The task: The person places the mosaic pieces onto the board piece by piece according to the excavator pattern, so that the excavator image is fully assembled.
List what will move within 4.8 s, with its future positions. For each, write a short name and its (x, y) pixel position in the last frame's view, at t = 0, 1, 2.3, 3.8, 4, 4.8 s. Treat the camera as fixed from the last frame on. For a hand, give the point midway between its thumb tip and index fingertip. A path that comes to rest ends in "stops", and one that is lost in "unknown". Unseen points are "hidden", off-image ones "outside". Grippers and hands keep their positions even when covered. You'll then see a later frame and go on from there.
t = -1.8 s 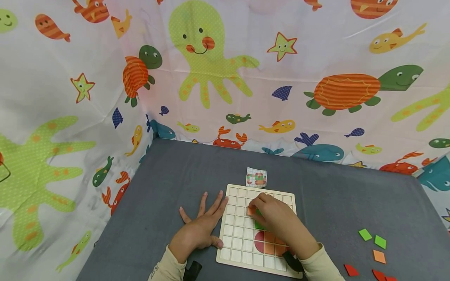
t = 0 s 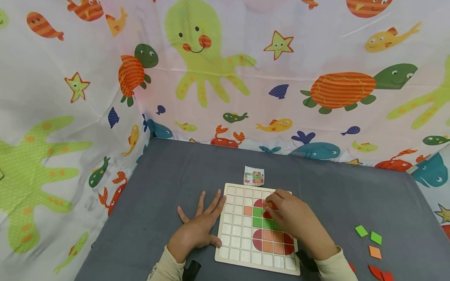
green square tile: (361, 231) hidden (337, 218) (242, 209) (240, 210) (238, 209)
right hand: (267, 207) (353, 219) (337, 219) (246, 208) (243, 208) (240, 208)

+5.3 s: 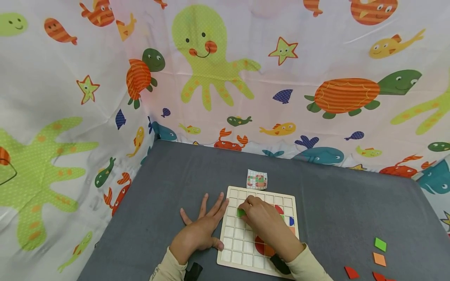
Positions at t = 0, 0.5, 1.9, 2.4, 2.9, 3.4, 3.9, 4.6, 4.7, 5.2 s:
red quarter-circle tile: (352, 272) (352, 272) (352, 272) (347, 268) (343, 265) (318, 246) (285, 227) (247, 213) (243, 212) (234, 212)
right hand: (243, 212) (243, 213) (351, 262) unknown

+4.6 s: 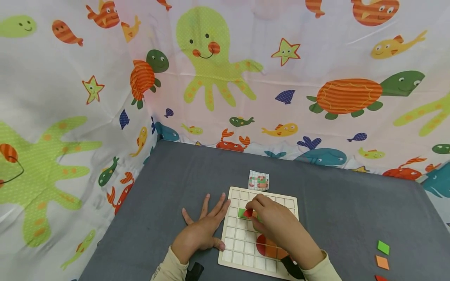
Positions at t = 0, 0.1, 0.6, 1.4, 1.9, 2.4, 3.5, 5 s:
red quarter-circle tile: (248, 213) (245, 213) (236, 213) stops
right hand: (250, 215) (248, 213) (239, 210) (236, 210) (235, 210) (235, 211) (292, 215) (383, 253)

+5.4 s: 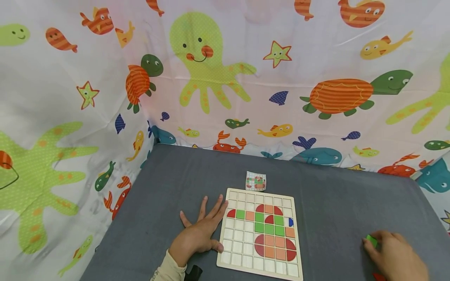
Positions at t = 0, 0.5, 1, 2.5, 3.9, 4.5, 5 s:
green square tile: (372, 240) (339, 229) (292, 218) (229, 223) stops
right hand: (370, 245) (339, 228) (290, 218) (232, 224) (231, 222) (243, 220) (304, 216)

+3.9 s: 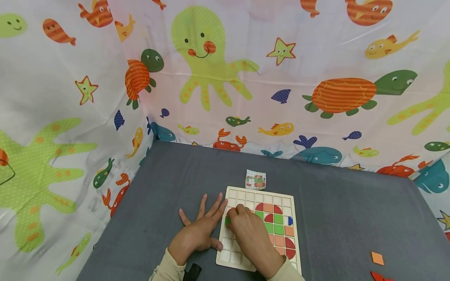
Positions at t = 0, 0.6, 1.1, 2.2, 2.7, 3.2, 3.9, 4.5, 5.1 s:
orange square tile: (378, 258) (378, 258) (378, 258) (378, 258) (367, 252) (360, 248) (310, 236) (281, 237) (243, 235)
right hand: (231, 221) (243, 219) (304, 215) unknown

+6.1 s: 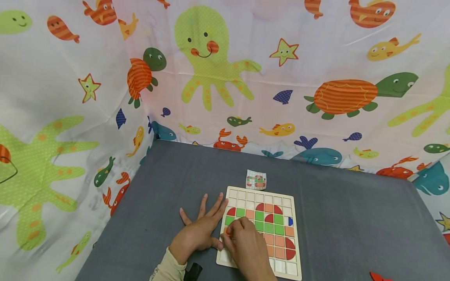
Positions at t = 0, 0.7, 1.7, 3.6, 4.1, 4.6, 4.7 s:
red quarter-circle tile: (375, 276) (375, 276) (375, 276) (378, 277) (368, 271) (358, 265) (349, 260)
right hand: (228, 234) (227, 233) (232, 230) (380, 274) unknown

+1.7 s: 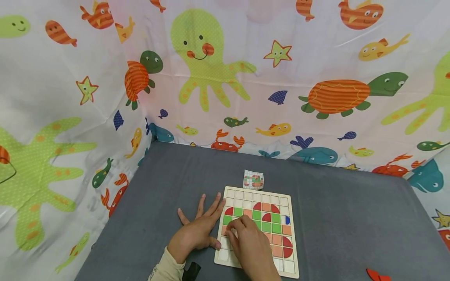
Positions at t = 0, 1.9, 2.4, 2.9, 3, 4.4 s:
red quarter-circle tile: (373, 274) (373, 273) (364, 268) (354, 262) (345, 257) (228, 240)
right hand: (230, 230) (376, 271) unknown

